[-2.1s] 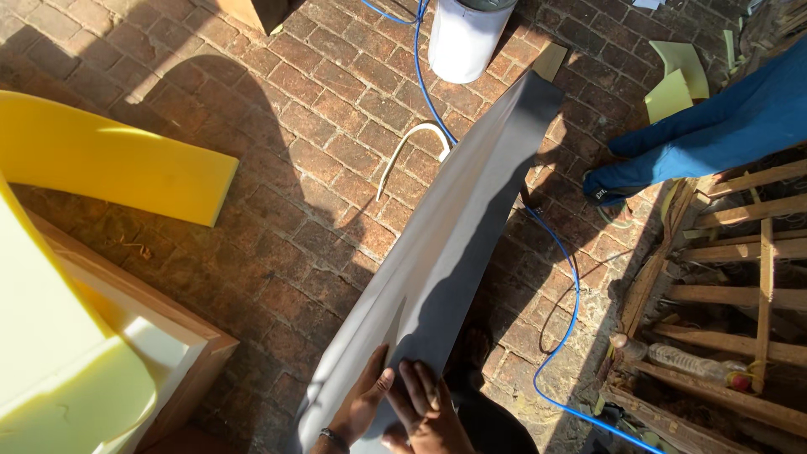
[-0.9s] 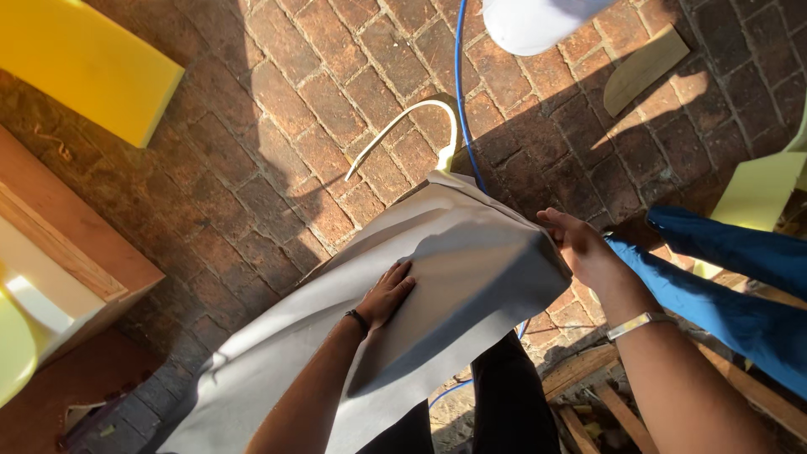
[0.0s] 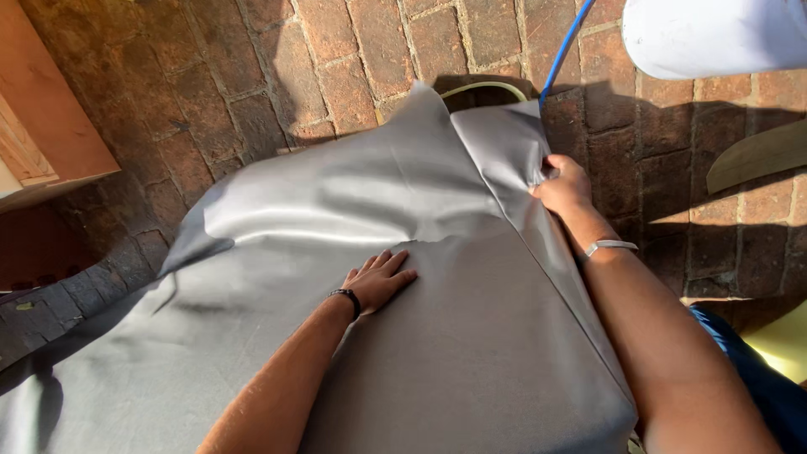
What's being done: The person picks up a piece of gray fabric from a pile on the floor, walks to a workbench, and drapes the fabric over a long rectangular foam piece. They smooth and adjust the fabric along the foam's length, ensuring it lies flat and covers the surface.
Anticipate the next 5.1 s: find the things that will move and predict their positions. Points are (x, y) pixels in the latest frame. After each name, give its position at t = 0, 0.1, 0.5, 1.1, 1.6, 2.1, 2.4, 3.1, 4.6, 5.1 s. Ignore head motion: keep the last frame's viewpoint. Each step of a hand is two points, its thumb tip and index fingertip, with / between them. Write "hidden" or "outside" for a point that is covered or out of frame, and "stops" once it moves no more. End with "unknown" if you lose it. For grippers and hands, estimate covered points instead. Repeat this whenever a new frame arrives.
gray fabric cover: (366, 322) (371, 324) (333, 324) (372, 331) (399, 381) (371, 378) (340, 400) (316, 410) (285, 404) (233, 401)
long foam-padded panel: (366, 353) (370, 349) (343, 344) (367, 351) (397, 409) (369, 407) (343, 420) outside (289, 432) (243, 426)
left hand: (414, 272)/(403, 251) (419, 260)/(406, 244) (483, 242)/(476, 223) (506, 266)/(514, 249) (557, 394)/(564, 328) (559, 407)/(564, 326) outside/(479, 430) outside outside outside
right hand: (527, 186)/(546, 155) (530, 217)/(548, 193) (537, 230)/(547, 227) (575, 316)/(545, 303) (574, 436)/(597, 381) (581, 400)/(564, 380) (585, 399)/(581, 406) (578, 403)/(572, 410) (574, 410)/(567, 427) (613, 308)/(611, 298)

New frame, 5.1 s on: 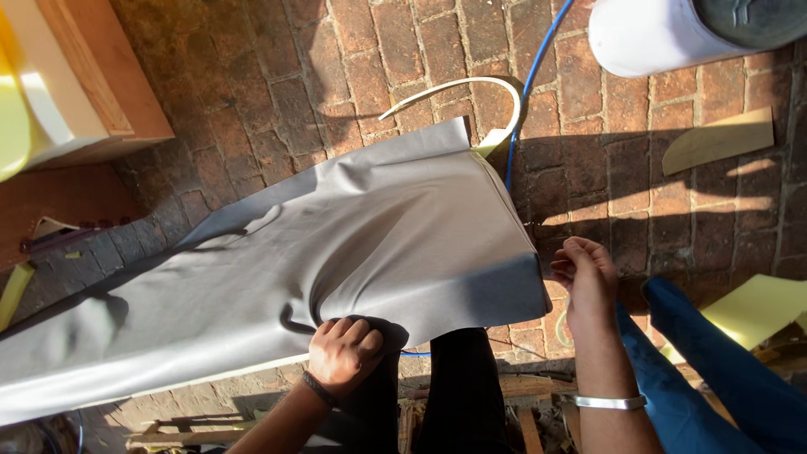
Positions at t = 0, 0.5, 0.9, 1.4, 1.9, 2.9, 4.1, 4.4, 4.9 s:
gray fabric cover: (277, 284) (226, 282) (211, 289) (217, 292) (206, 293) (110, 306) (173, 306) (171, 306) (156, 299)
long foam-padded panel: (284, 303) (232, 300) (215, 301) (221, 304) (211, 303) (113, 316) (175, 318) (173, 317) (158, 310)
left hand: (384, 345)/(375, 339) (300, 330)/(308, 309) (233, 353)/(226, 358) (250, 367)/(256, 362) (201, 365)/(205, 344) (24, 390)/(21, 375) (103, 399)/(109, 398) (103, 397)/(108, 390) (115, 374)/(107, 348)
right hand: (568, 242)/(568, 238) (438, 249)/(445, 226) (394, 249)/(406, 224) (300, 276)/(318, 250) (355, 251)/(373, 227) (155, 315)/(181, 291) (182, 388)/(185, 388) (170, 383)/(170, 386) (208, 343)/(200, 339)

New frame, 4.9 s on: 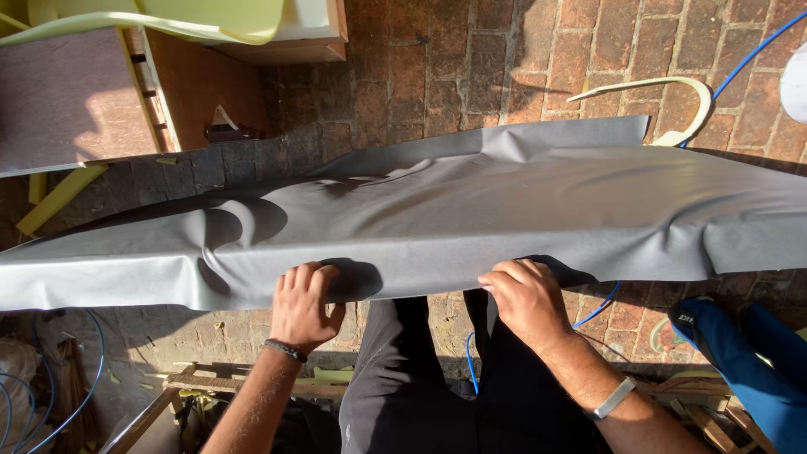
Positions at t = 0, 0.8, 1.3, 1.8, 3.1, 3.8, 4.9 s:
gray fabric cover: (416, 227) (485, 232) (506, 238) (572, 239) (619, 239) (458, 226) (274, 233)
long foam-padded panel: (416, 240) (494, 256) (505, 254) (567, 253) (611, 251) (459, 233) (278, 238)
left hand: (338, 300)/(333, 270) (436, 286)/(439, 283) (459, 327)/(456, 321) (599, 334)/(647, 294) (723, 321)/(772, 277) (407, 257)/(393, 230) (140, 270)/(158, 279)
right hand: (485, 282)/(484, 277) (650, 226)/(630, 241) (598, 302)/(580, 327) (765, 298)/(738, 292) (791, 284)/(762, 280) (548, 221)/(535, 207) (260, 211)/(275, 203)

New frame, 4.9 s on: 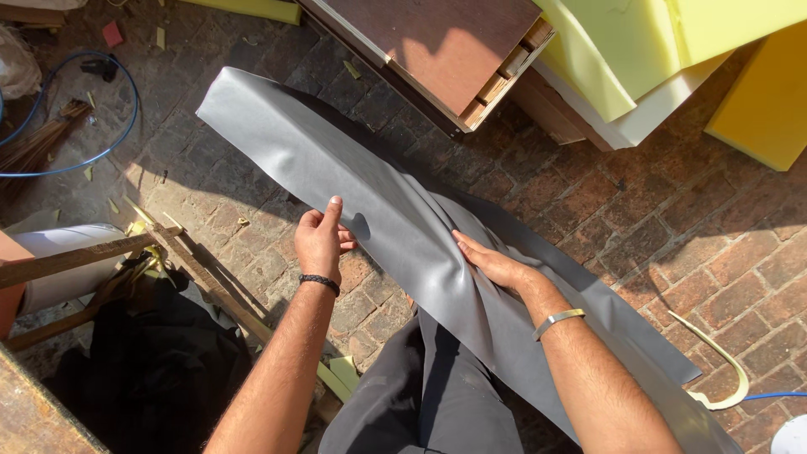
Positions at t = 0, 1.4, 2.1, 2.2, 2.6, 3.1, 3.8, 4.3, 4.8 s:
gray fabric cover: (460, 271) (441, 260) (400, 216) (397, 215) (424, 239) (436, 244) (436, 240) (423, 227) (435, 235)
long foam-padded panel: (460, 277) (440, 266) (395, 222) (392, 221) (417, 249) (429, 254) (428, 250) (416, 237) (427, 244)
left hand: (335, 201)/(334, 216) (358, 242)/(364, 271) (254, 157)/(277, 164) (249, 156)/(270, 164) (224, 164)/(245, 163) (338, 212)/(347, 227) (376, 225)/(383, 228) (319, 198)/(333, 204) (324, 200)/(330, 197)
right hand: (462, 242)/(454, 233) (400, 196)/(404, 190) (268, 104)/(282, 104) (286, 113)/(295, 111) (417, 216)/(420, 214) (398, 203)/(395, 202) (378, 183)/(373, 177) (370, 193)/(364, 169) (372, 176)/(367, 173)

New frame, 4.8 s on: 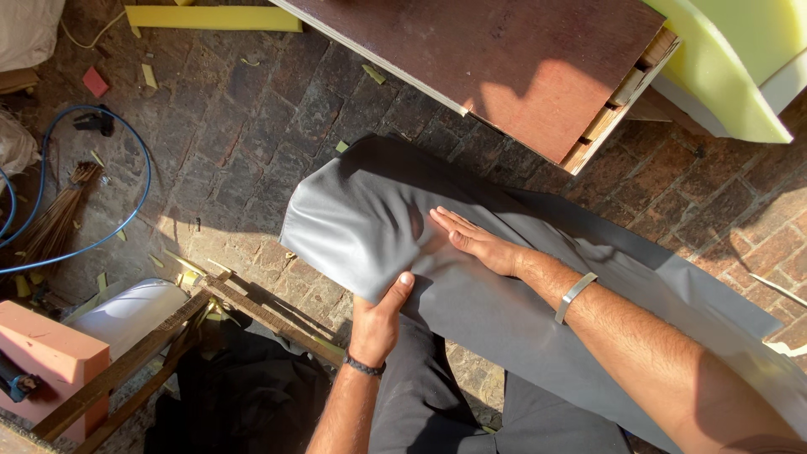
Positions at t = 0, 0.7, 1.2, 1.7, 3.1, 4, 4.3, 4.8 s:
gray fabric cover: (536, 290) (532, 289) (520, 269) (486, 263) (487, 244) (570, 321) (594, 333) (598, 334)
long foam-padded panel: (530, 303) (515, 309) (510, 283) (483, 277) (485, 259) (567, 328) (590, 338) (593, 338)
left hand: (406, 276)/(406, 262) (334, 180)/(345, 182) (284, 230)/(297, 229) (282, 227)/(294, 232) (283, 189)/(290, 193) (383, 204)/(378, 201) (366, 203)/(365, 203) (383, 200)/(368, 194)
right hand: (448, 230)/(430, 211) (405, 193)/(394, 177) (372, 217)/(356, 181) (363, 282)/(325, 216) (390, 249)/(386, 250) (516, 347)/(515, 326) (511, 360)/(507, 353) (470, 337)/(475, 338)

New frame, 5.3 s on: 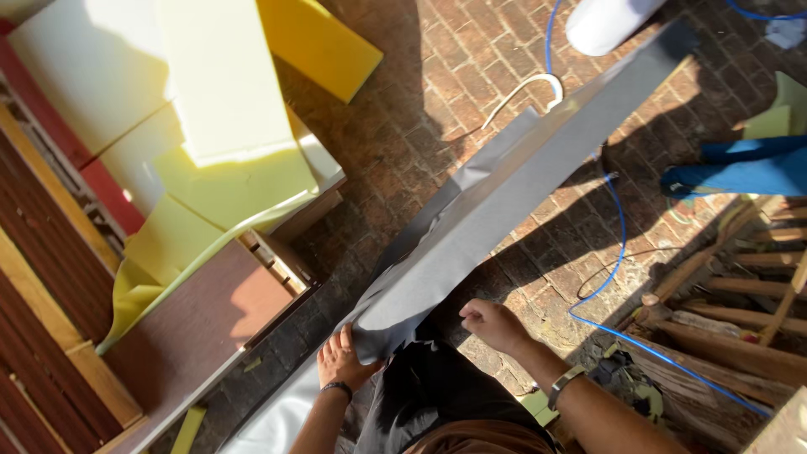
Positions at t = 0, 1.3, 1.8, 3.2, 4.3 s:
gray fabric cover: (460, 240) (467, 211) (494, 191) (567, 123) (519, 184)
long foam-padded panel: (460, 246) (475, 220) (499, 198) (575, 131) (529, 190)
left hand: (380, 362)/(346, 321) (376, 315)/(338, 314) (429, 230)/(413, 252) (589, 108)/(579, 116) (554, 143)/(535, 154)
right hand: (464, 323)/(463, 317) (625, 284)/(620, 277) (652, 212)/(644, 211) (660, 89)/(663, 94) (534, 135)/(534, 141)

